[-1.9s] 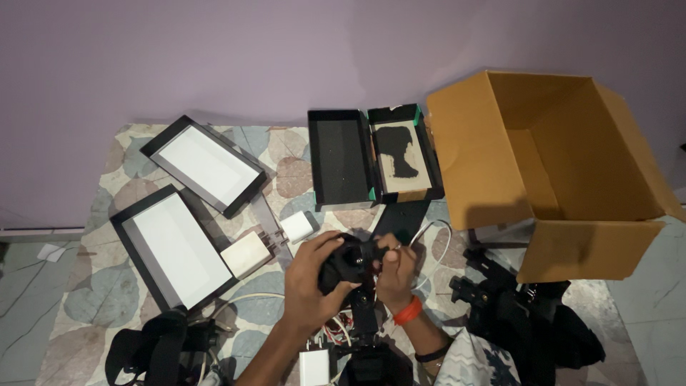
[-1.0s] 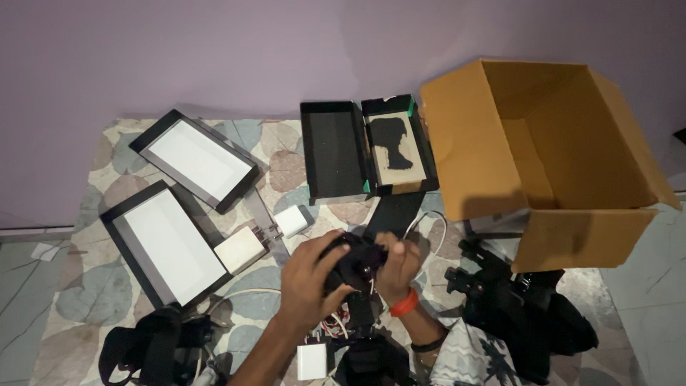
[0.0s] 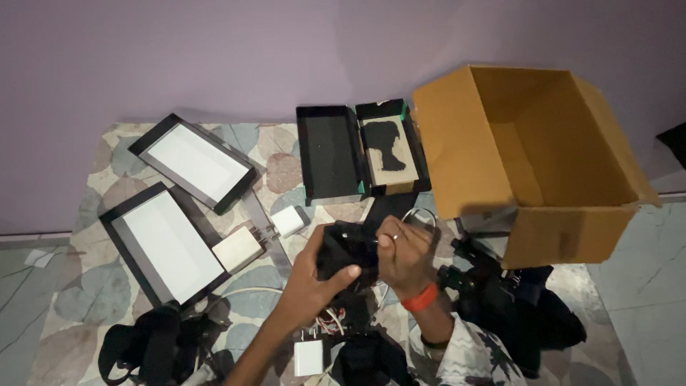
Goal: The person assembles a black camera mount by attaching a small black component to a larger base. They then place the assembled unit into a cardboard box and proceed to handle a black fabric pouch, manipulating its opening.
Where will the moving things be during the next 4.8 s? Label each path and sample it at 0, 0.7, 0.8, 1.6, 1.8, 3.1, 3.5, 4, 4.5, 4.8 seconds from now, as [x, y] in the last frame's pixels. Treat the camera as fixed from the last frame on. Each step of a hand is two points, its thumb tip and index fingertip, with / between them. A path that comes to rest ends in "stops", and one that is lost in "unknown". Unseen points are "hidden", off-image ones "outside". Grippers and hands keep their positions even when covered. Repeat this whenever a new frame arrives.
black head-strap camera mount: [347, 251] [346, 263] [347, 265] [349, 254] [345, 254] [345, 254] [345, 263] [339, 252] [338, 250] [345, 265]
left hand: [358, 270]/[347, 239] [357, 267]/[348, 249] [362, 278]/[348, 257] [361, 287]/[341, 248] [359, 279]/[340, 232] [363, 280]/[339, 231] [359, 268]/[346, 246] [354, 268]/[330, 237] [355, 275]/[328, 239] [359, 273]/[345, 255]
right hand: [381, 229]/[383, 237] [386, 232]/[383, 244] [387, 231]/[386, 244] [389, 223]/[380, 244] [384, 222]/[375, 237] [386, 216]/[369, 236] [383, 227]/[383, 242] [375, 219]/[372, 231] [380, 212]/[369, 241] [376, 227]/[379, 242]

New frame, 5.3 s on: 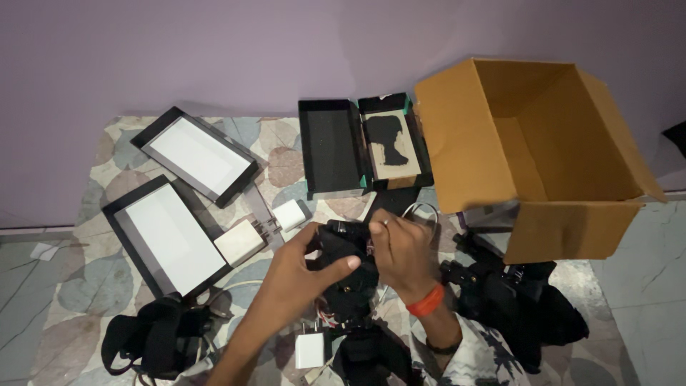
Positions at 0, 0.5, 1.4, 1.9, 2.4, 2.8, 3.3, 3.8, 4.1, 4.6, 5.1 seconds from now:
black head-strap camera mount: [346, 255] [340, 247] [348, 246] [358, 224] [340, 235] [344, 233] [337, 234] [340, 229] [328, 226] stops
left hand: [362, 261]/[346, 238] [356, 271]/[332, 229] [356, 270]/[339, 226] [339, 252]/[327, 203] [344, 254]/[339, 220] [353, 267]/[329, 212] [332, 252]/[322, 203] [329, 247]/[318, 202] [322, 238]/[307, 194] [327, 241]/[306, 194] [319, 234]/[305, 192]
right hand: [378, 219]/[377, 229] [378, 209]/[370, 236] [384, 213]/[379, 229] [398, 215]/[383, 228] [360, 279]/[372, 262] [379, 252]/[380, 257] [365, 271]/[363, 251] [373, 245]/[376, 215] [367, 249]/[371, 220] [350, 241]/[364, 196] [367, 230]/[365, 195]

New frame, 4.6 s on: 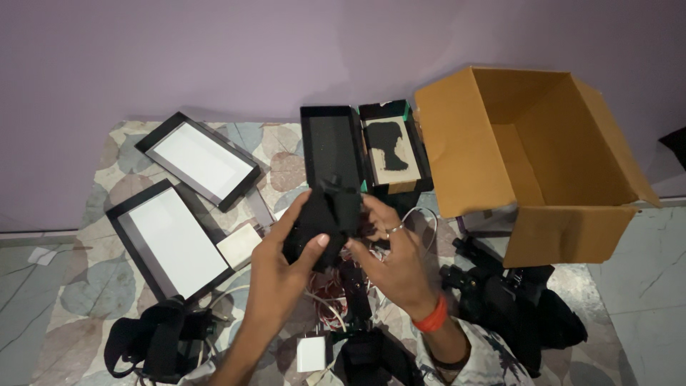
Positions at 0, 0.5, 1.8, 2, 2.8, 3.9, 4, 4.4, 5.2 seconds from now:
black head-strap camera mount: [325, 223] [326, 223] [330, 230] [328, 228] [344, 249] [326, 240] [331, 246] [346, 250] [338, 246]
left hand: [327, 241]/[306, 195] [320, 233]/[305, 193] [353, 258]/[324, 199] [346, 246]/[321, 203] [356, 271]/[344, 215] [333, 257]/[315, 226] [337, 258]/[324, 233] [368, 294]/[338, 230] [355, 274]/[327, 236]
right hand: [350, 241]/[364, 197] [367, 229]/[364, 196] [355, 245]/[350, 217] [346, 251]/[349, 224] [353, 279]/[349, 211] [377, 235]/[373, 220] [384, 239]/[383, 228] [402, 214]/[395, 232] [401, 222]/[397, 237]

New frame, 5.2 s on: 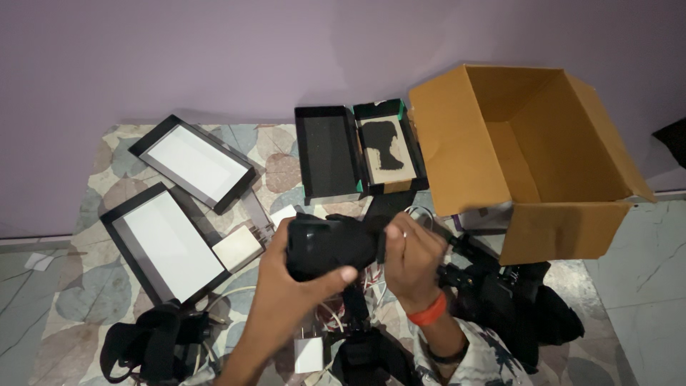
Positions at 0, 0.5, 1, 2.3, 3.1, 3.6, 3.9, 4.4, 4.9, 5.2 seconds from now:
black head-strap camera mount: [334, 247] [343, 252] [341, 251] [345, 248] [343, 249] [370, 217] [429, 190] [590, 159] [578, 154] [544, 151]
left hand: [351, 274]/[324, 237] [361, 291]/[327, 226] [361, 295]/[329, 230] [367, 291]/[331, 227] [364, 286]/[331, 211] [372, 238]/[342, 193] [418, 209]/[400, 174] [575, 170]/[569, 134] [568, 155]/[566, 134] [553, 171]/[551, 157]
right hand: [397, 222]/[393, 237] [390, 211]/[387, 245] [385, 212]/[389, 246] [387, 208]/[385, 242] [379, 224]/[353, 206] [383, 243]/[368, 197] [430, 211]/[438, 165] [582, 178]/[619, 146] [570, 170]/[591, 149] [554, 176]/[554, 176]

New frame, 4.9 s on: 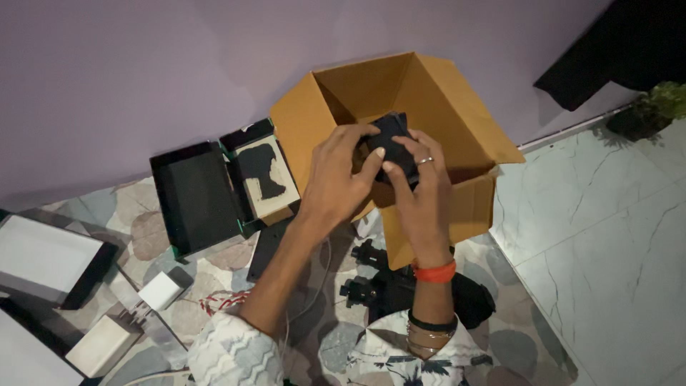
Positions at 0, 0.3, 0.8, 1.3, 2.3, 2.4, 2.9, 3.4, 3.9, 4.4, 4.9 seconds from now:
black head-strap camera mount: [392, 148] [372, 148] [376, 165] [381, 184] [355, 196] stops
black head-strap camera mount: outside outside outside outside outside outside [264, 358] [231, 311] [253, 257] [214, 242] [198, 273]
left hand: [378, 153]/[372, 131] [378, 169]/[375, 155] [373, 174]/[373, 158] [291, 226]/[294, 204] outside/[233, 353] [209, 384]/[230, 353] [186, 340]/[190, 309] [183, 333]/[189, 309] [197, 315]/[196, 311] [177, 309]/[167, 294] [173, 313]/[166, 320]
right hand: [387, 167]/[399, 141] [385, 172]/[390, 170] [382, 173]/[378, 171] [360, 172]/[356, 165] [201, 331]/[206, 323] [200, 330]/[209, 323] [180, 324]/[203, 299] [223, 327]/[197, 261] [228, 247]/[221, 224] [207, 279]/[194, 268] [197, 324]/[195, 309]

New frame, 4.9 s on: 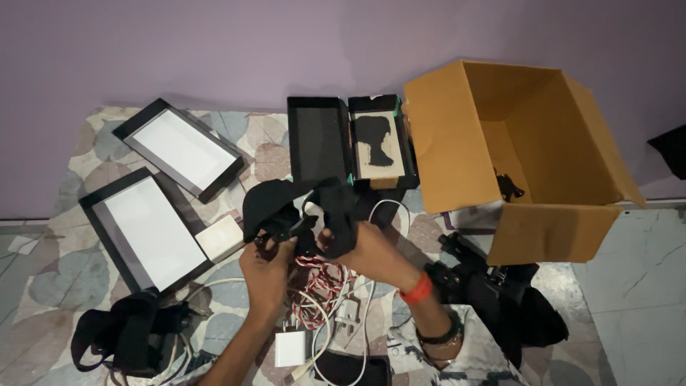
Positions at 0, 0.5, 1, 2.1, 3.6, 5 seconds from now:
black head-strap camera mount: [298, 216] [267, 270] [265, 240] [298, 231] [298, 239] [310, 240]
left hand: [291, 240]/[283, 245] [297, 273]/[294, 254] [285, 269]/[267, 243] [238, 226]/[261, 201] [292, 240]/[299, 218] [294, 235]/[303, 225]
right hand: [325, 255]/[324, 242] [318, 267]/[311, 259] [301, 257]/[298, 216] [357, 201]/[373, 178] [304, 257]/[327, 178] [323, 222]/[328, 197]

